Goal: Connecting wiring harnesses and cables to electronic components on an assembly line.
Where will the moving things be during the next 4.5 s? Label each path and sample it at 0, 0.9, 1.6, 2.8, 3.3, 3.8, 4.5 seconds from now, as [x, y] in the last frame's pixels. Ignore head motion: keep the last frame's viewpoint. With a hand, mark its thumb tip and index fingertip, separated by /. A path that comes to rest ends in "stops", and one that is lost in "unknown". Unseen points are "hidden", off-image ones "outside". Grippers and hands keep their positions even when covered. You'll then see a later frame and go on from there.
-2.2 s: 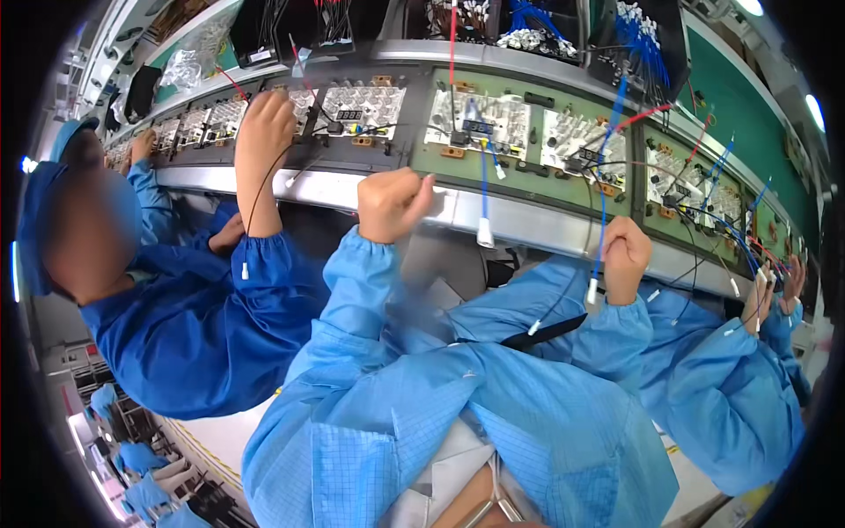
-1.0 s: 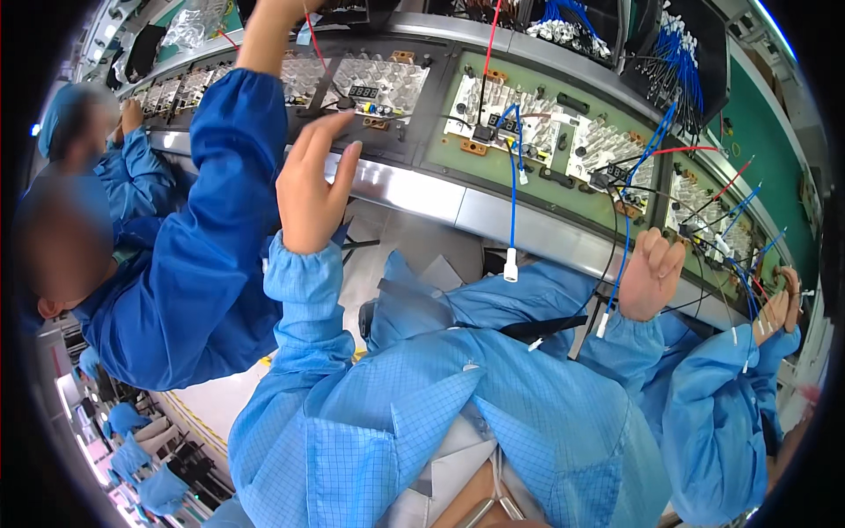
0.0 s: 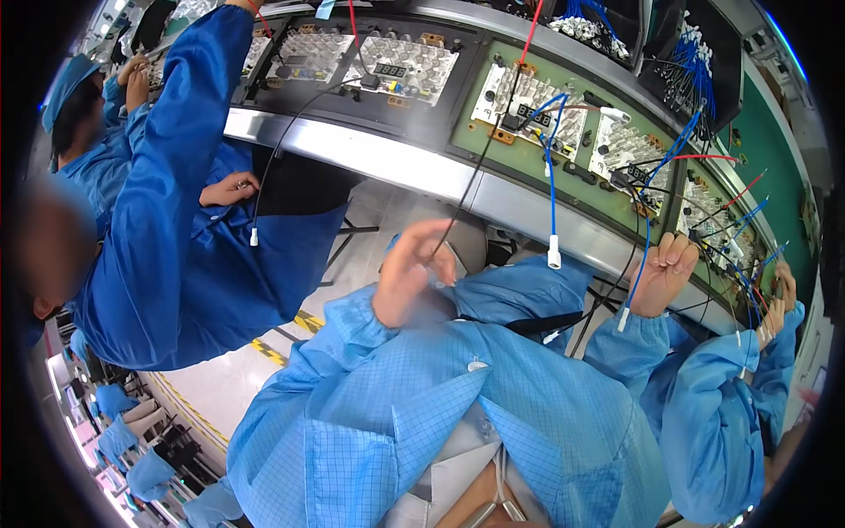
black wire with white connector: [469, 187] [593, 242] stops
brown wire with white sleeve: hidden hidden hidden outside outside [371, 127] [477, 56]
brown wire with white sleeve: hidden hidden hidden hidden [258, 152] [223, 228] [217, 309]
left hand: [422, 271]/[449, 219] [502, 156]/[500, 155] [509, 209]/[498, 204] [483, 182]/[490, 173] [419, 249]/[422, 215] [358, 269]/[379, 256] [248, 244]/[248, 236]
right hand: [677, 247]/[678, 266] [765, 300]/[758, 304] [544, 25]/[548, 19] outside [375, 232]/[402, 206] [353, 119]/[373, 97] [454, 69]/[449, 63]

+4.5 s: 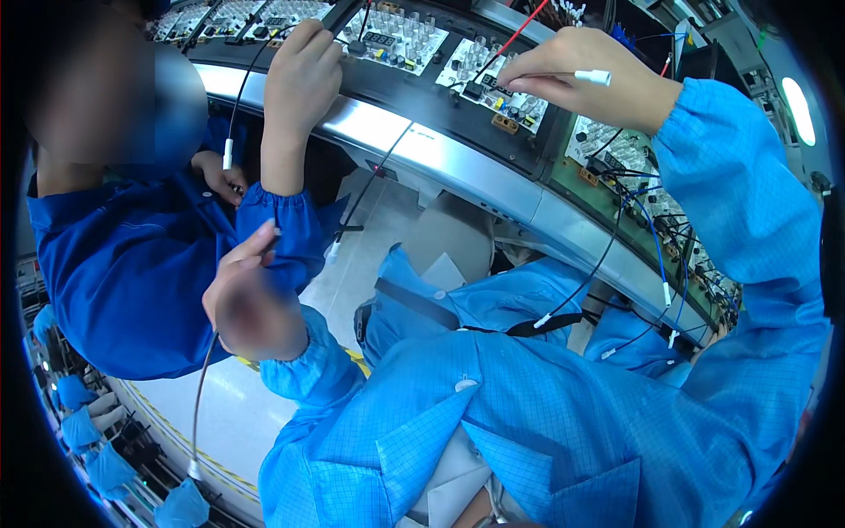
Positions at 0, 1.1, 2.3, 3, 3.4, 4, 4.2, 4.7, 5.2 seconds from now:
brown wire with white sleeve: [544, 75] [545, 76] [544, 95] [532, 96] [492, 129] [528, 112] [544, 104] [593, 84] [593, 84]
brown wire with white sleeve: [207, 363] [245, 325] [355, 27] [361, 25] [352, 26] [343, 15] stops
left hand: [242, 268]/[242, 256] [298, 216]/[305, 205] [357, 54]/[356, 52] [370, 49]/[359, 54] [379, 52]/[370, 51] [385, 92]/[384, 84] [395, 105]/[397, 96] [364, 109]/[370, 101] [365, 112]/[372, 103]
right hand: [518, 83]/[508, 74] [526, 89]/[514, 83] [501, 108]/[496, 101] [512, 105]/[513, 94] [524, 124]/[493, 102] [671, 19]/[655, 6] [648, 41]/[641, 32] [639, 47]/[652, 56] [638, 36]/[649, 49]

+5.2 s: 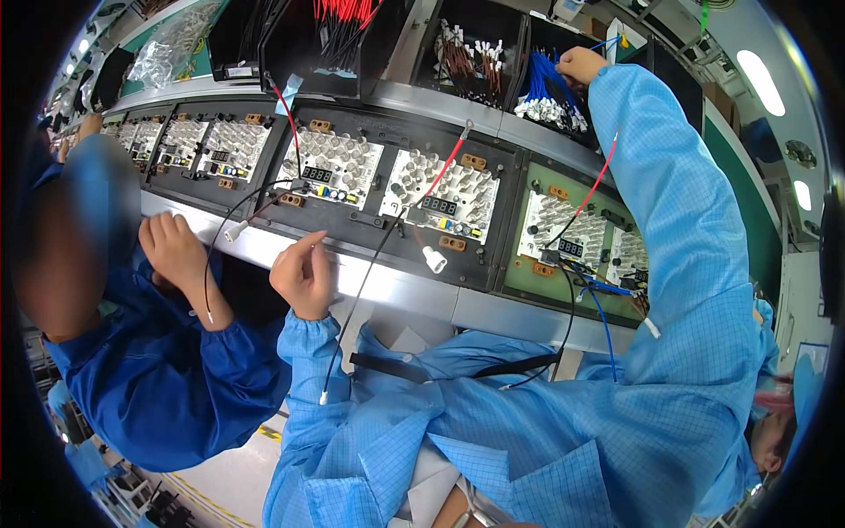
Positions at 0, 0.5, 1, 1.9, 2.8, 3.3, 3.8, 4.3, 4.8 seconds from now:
V-shaped blue double wire: hidden hidden hidden hidden [666, 19] hidden outside [438, 466] [544, 375]
V-shaped blue double wire: hidden hidden hidden hidden [699, 30] hidden hidden [629, 475] [640, 425]
left hand: [313, 242]/[316, 233] [317, 239]/[320, 231] [314, 234]/[318, 228] [305, 237]/[310, 230] [282, 280]/[289, 270] outside/[479, 523] outside/[477, 520] [475, 474]/[477, 475] [525, 470]/[530, 468]
right hand: [552, 71]/[566, 79] [600, 30]/[610, 31] [595, 51]/[598, 52] [536, 55]/[536, 58] [730, 14]/outside unknown

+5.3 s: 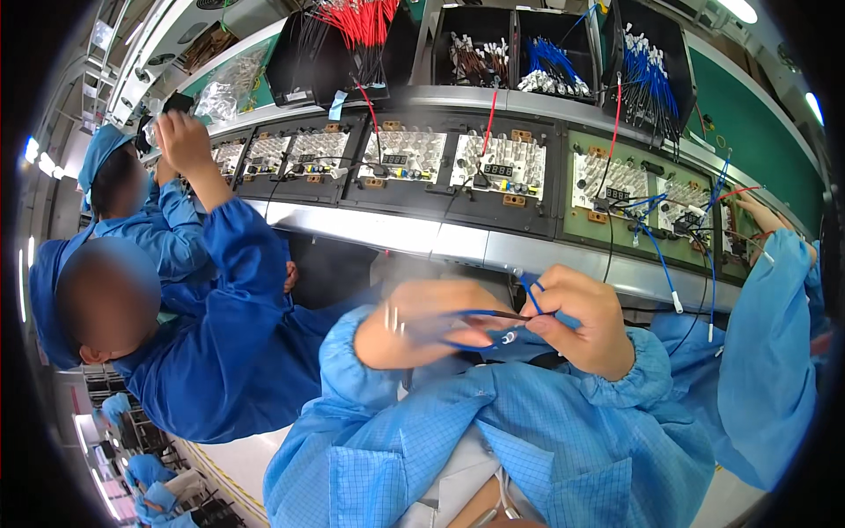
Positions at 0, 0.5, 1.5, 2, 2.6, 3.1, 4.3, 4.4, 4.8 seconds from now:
V-shaped blue double wire: [449, 323] [364, 340] [373, 177] [373, 173] [375, 159] [361, 159] [381, 165] stops
V-shaped blue double wire: [532, 293] [509, 301] [666, 360] [655, 354] [639, 335] [609, 325] [542, 162] [540, 164] [539, 155]
left hand: [491, 340]/[500, 317] [428, 324]/[434, 320] [383, 179]/[386, 169] [381, 173]/[386, 164] [380, 162]/[385, 153] [379, 166]/[378, 160] [388, 176]/[387, 172] [386, 179]/[386, 176] [385, 184]/[383, 179]
right hand: [525, 327]/[527, 315] [510, 329]/[507, 315] [644, 363]/[639, 347] [634, 362]/[629, 348] [631, 356]/[614, 328] [625, 365]/[599, 346] [534, 157]/[535, 155] [533, 156]/[534, 154] [527, 160]/[530, 164]

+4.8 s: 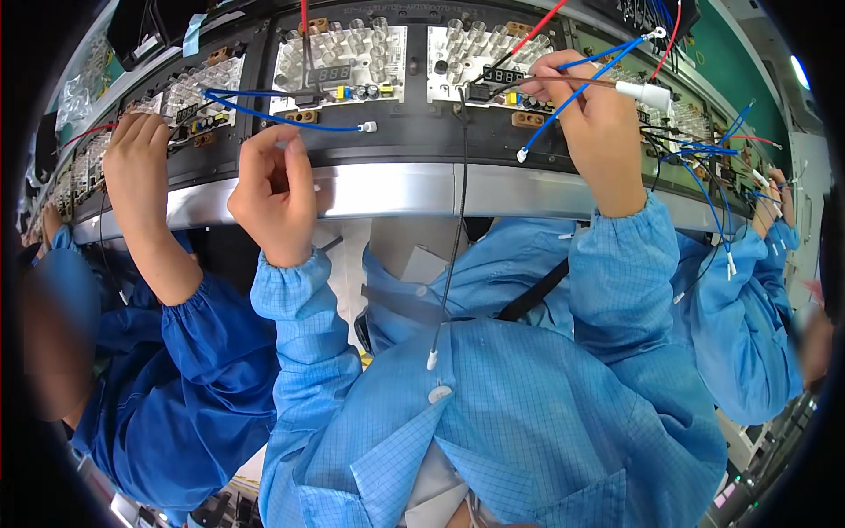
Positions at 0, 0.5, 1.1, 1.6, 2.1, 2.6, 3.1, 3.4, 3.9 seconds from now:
V-shaped blue double wire: [590, 73] [587, 68] [521, 58] [561, 94] stops
blue wire with white sleeve: hidden hidden hidden hidden hidden hidden hidden outside [791, 314]
left hand: [295, 139]/[290, 132] [290, 135]/[287, 129] [285, 144]/[288, 136] [293, 127]/[297, 115] [282, 138]/[288, 132] [279, 146]/[285, 142] [278, 147]/[284, 144] [268, 158]/[274, 152] [524, 367]/[549, 337]
right hand: [548, 73]/[541, 77] [553, 77]/[543, 79] [541, 99]/[526, 75] [804, 349]/[798, 353] outside outside outside outside [723, 368]/[712, 352]

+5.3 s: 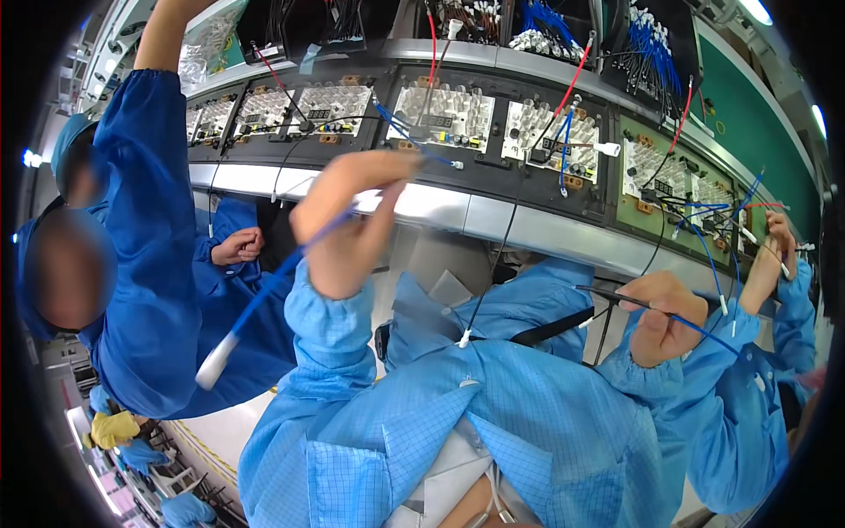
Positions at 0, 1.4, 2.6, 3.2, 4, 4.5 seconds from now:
blue wire with white sleeve: [280, 275] [414, 131] [419, 135] [444, 120] [420, 128] [420, 128]
blue wire with white sleeve: [680, 319] [646, 324] [638, 323] [638, 310] [672, 175] [666, 177]
left hand: [396, 184]/[396, 169] [435, 145]/[427, 148] [440, 142]/[428, 153] [445, 133]/[438, 135] [445, 200]/[445, 184] [417, 170]/[401, 193]
right hand: [648, 319]/[656, 296] [614, 335]/[621, 308] [607, 330]/[614, 306] [585, 300]/[598, 290] [617, 161]/[618, 158] [609, 166]/[606, 160]

